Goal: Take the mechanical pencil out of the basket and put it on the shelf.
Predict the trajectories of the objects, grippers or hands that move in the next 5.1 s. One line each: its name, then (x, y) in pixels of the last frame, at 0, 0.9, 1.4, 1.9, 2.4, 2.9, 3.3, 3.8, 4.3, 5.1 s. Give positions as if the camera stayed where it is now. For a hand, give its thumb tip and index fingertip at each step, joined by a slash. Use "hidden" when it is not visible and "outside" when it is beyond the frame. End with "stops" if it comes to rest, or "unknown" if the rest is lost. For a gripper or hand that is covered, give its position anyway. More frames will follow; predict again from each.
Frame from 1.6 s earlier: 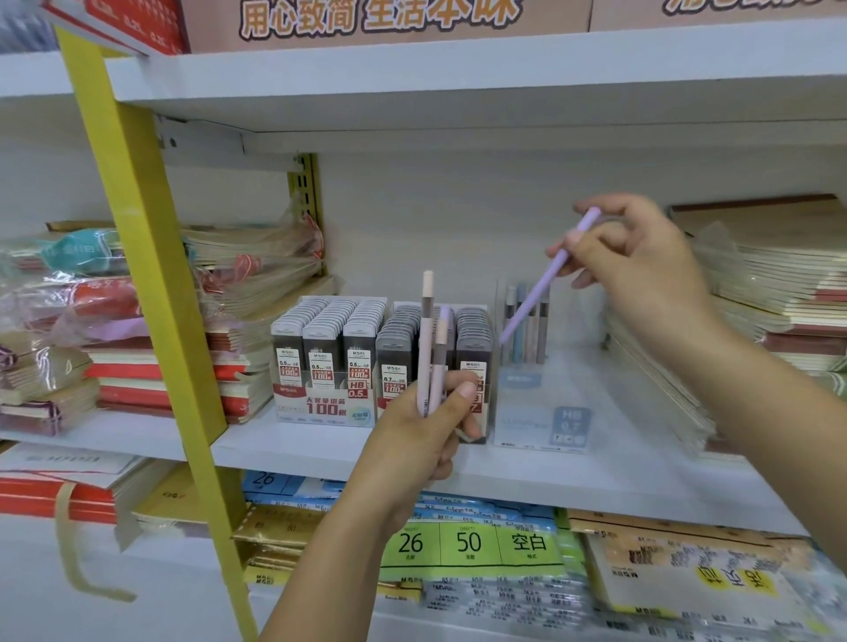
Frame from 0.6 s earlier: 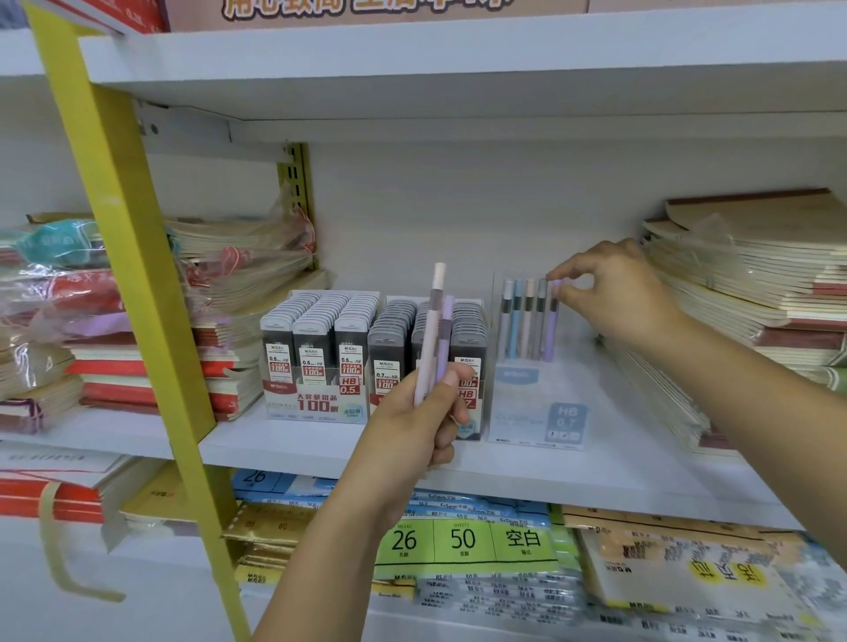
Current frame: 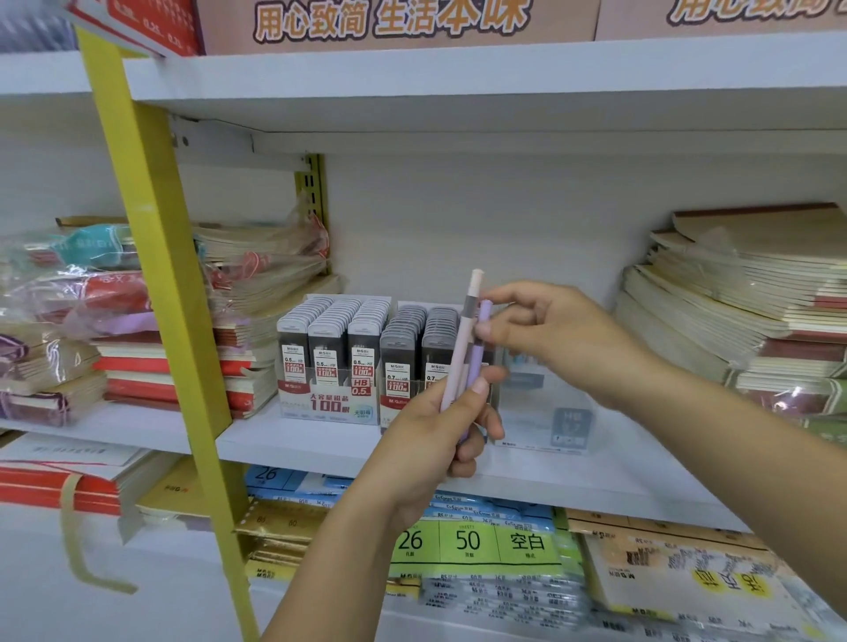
purple mechanical pencil: (478, 351) (565, 322) (558, 332) stops
pale pink mechanical pencil: (448, 359) (450, 356) (457, 358) (496, 333) (546, 315) (542, 322) (538, 332) (533, 329) (533, 329) hidden
pale pink mechanical pencil: (462, 339) (441, 341) (449, 338) (462, 344) (459, 340) (460, 335) (468, 330) (541, 280) (545, 324) (538, 346)
left hand: (485, 376)/(511, 370) (456, 371)/(484, 383) (464, 373)/(497, 377) (478, 382)/(505, 385) (450, 369)/(476, 390) (447, 367)/(477, 382) (450, 363)/(482, 374) (491, 356)/(488, 335) (501, 388)/(503, 362) (447, 513)/(464, 492)
right hand: (473, 328)/(465, 304) (561, 297)/(565, 279) (557, 300)/(566, 293) (515, 283)/(518, 270) (552, 274)/(560, 267) (548, 284)/(541, 275) (547, 299)/(538, 289) (570, 234)/(575, 209) (542, 299)/(548, 278) (552, 411)/(540, 393)

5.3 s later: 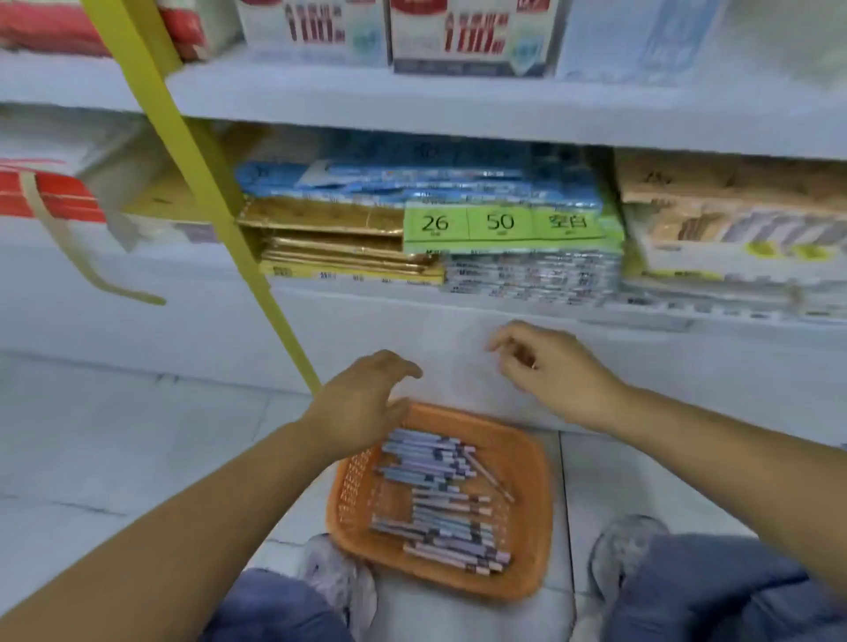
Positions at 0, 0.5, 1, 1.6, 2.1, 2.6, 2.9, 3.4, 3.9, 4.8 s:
gray mechanical pencil: hidden hidden hidden hidden hidden hidden (601, 83) outside outside hidden
light blue mechanical pencil: hidden hidden hidden hidden hidden hidden (555, 66) outside outside outside
left hand: (407, 393)/(419, 369) (420, 528)/(412, 482) (420, 539)/(424, 497) (435, 515)/(427, 506) (458, 469)/(446, 431) (518, 340)/(506, 331) (587, 159)/(555, 189) outside outside outside
right hand: (495, 356)/(485, 350) (464, 548)/(478, 478) (459, 559)/(466, 513) (462, 526)/(459, 500) (474, 456)/(466, 432) (538, 313)/(524, 272) (633, 33)/outside unknown

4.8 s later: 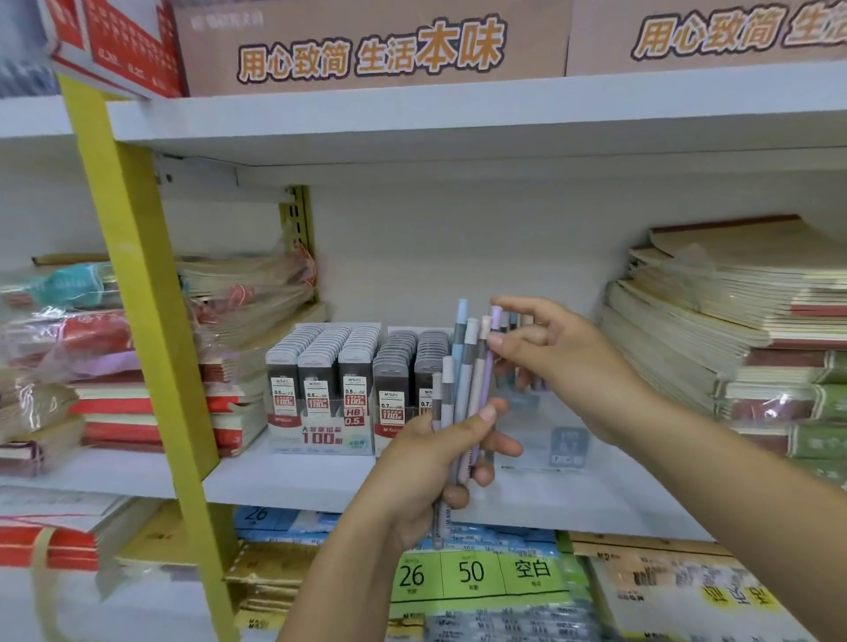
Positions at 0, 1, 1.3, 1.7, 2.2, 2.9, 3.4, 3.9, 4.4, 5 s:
purple mechanical pencil: (488, 368) (565, 344) (561, 341) (557, 345) (554, 352) (549, 361) stops
pale pink mechanical pencil: (476, 377) (481, 383) (483, 384) (481, 381) (494, 385) (543, 346) (535, 349) (530, 352) (524, 356) hidden
pale blue-gray mechanical pencil: (464, 377) (464, 382) (466, 384) (461, 382) (473, 385) (473, 378) (473, 381) (481, 375) (532, 307) (508, 347)
light blue mechanical pencil: (457, 357) (454, 357) (456, 359) (453, 358) (464, 361) (451, 355) (447, 356) (452, 352) (437, 352) (435, 354)
pale blue-gray mechanical pencil: (447, 410) (450, 415) (449, 417) (446, 416) (453, 417) (444, 408) (441, 412) (444, 411) (424, 406) (427, 409)
gray mechanical pencil: (437, 426) (438, 427) (438, 429) (434, 428) (441, 430) (432, 423) (428, 425) (432, 423) (413, 420) (417, 423)
left hand: (498, 410)/(507, 404) (485, 411)/(496, 403) (485, 416)/(496, 404) (482, 414)/(493, 403) (499, 420)/(510, 410) (475, 400)/(478, 414) (475, 405)/(480, 416) (476, 398)/(497, 399) (457, 393)/(464, 404) (451, 415)/(467, 399)
right hand: (486, 336)/(484, 305) (567, 318)/(569, 295) (562, 316)/(562, 295) (556, 322)/(555, 302) (508, 340)/(504, 326) (541, 321)/(546, 299) (532, 324)/(538, 304) (496, 338)/(482, 330) (532, 287)/(539, 263) (505, 320)/(513, 300)

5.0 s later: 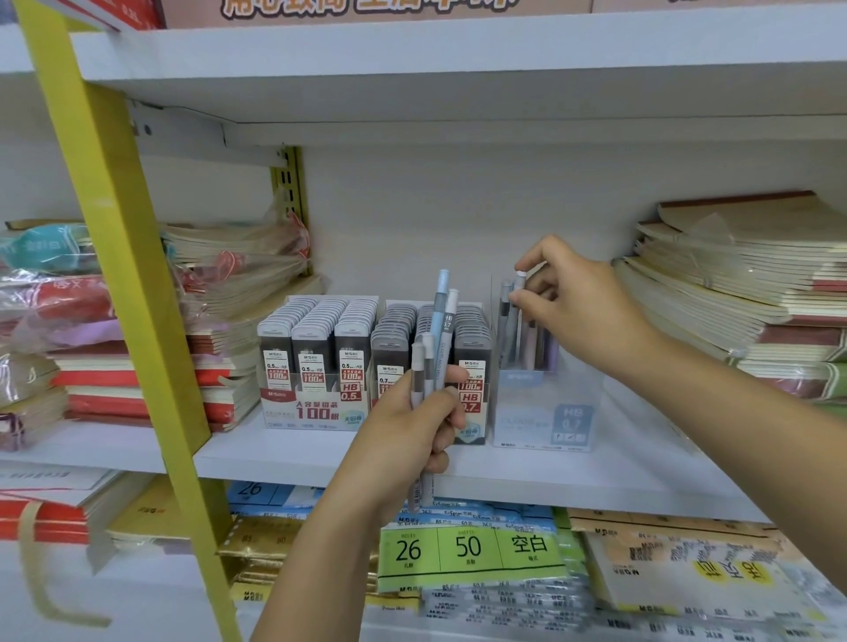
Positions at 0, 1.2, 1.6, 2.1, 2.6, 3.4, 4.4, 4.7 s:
pale blue-gray mechanical pencil: (445, 344) (529, 307) (515, 323) (504, 333) hidden hidden hidden hidden
light blue mechanical pencil: (437, 327) (443, 336) (444, 336) (459, 340) (551, 251) (519, 314) (518, 326) hidden
pale blue-gray mechanical pencil: (427, 384) (425, 391) (423, 391) (437, 395) (441, 370) (425, 368) (430, 368) (458, 369)
gray mechanical pencil: (417, 398) (418, 404) (417, 405) (428, 409) (434, 381) (419, 386) (424, 388) (449, 390)
left hand: (452, 391)/(469, 375) (450, 376)/(474, 376) (449, 376)/(473, 376) (465, 383)/(491, 381) (471, 361)/(493, 355) (452, 363)/(478, 362) (455, 366)/(480, 366) (490, 367)/(517, 374)
right hand: (509, 293)/(519, 272) (531, 280)/(542, 256) (510, 302)/(521, 277) (502, 301)/(503, 285) (571, 195)/(588, 170) (512, 279)/(523, 267) (527, 272)/(524, 288) (479, 307)/(463, 287)

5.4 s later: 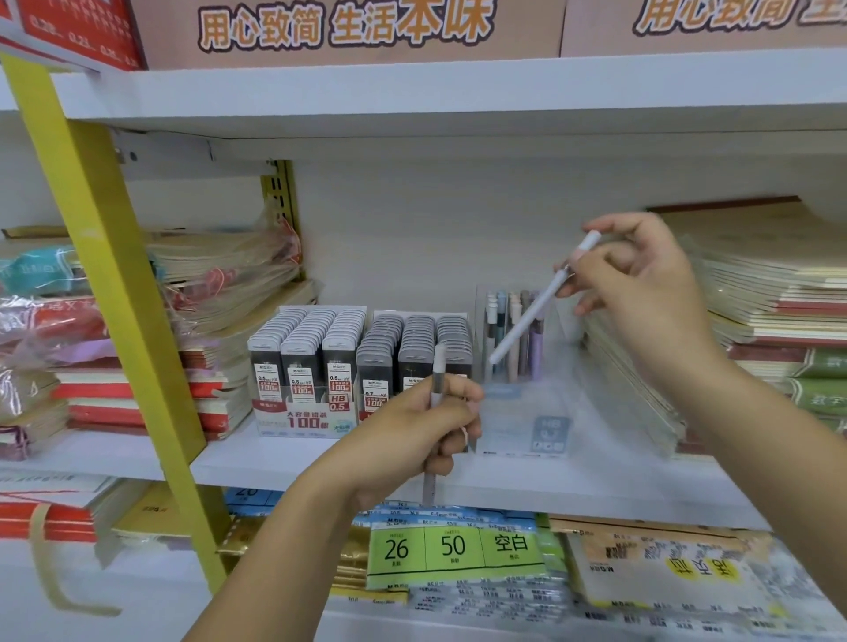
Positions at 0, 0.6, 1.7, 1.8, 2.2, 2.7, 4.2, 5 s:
pale blue-gray mechanical pencil: (544, 298) (501, 339) (492, 341) stops
gray mechanical pencil: (434, 417) (414, 423) (548, 324) (540, 329) (531, 340) (528, 350) stops
left hand: (479, 409)/(486, 402) (440, 404)/(455, 401) (488, 384)/(488, 350) (488, 389)/(487, 366) (485, 393)/(484, 373) (486, 403)/(490, 370) outside outside
right hand: (574, 255)/(588, 229) (504, 315)/(502, 293) (553, 280)/(559, 267) (543, 293)/(549, 279) (531, 307)/(539, 297) (556, 321)/(549, 285) outside outside

